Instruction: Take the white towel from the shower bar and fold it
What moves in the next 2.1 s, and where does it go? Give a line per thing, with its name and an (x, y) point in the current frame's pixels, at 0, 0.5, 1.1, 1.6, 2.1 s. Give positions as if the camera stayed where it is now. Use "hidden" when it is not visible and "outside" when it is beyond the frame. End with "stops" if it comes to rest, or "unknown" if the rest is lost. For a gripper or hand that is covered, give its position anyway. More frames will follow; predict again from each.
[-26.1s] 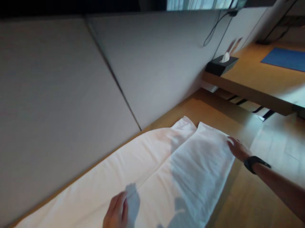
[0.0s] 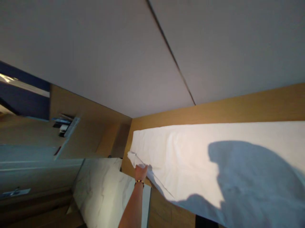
large white bath towel: (234, 168) (201, 161) (164, 153) (159, 150) (159, 151)

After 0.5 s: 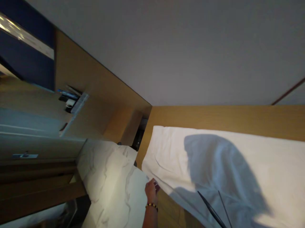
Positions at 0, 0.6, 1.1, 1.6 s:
large white bath towel: (275, 188) (216, 164) (207, 158) (211, 161)

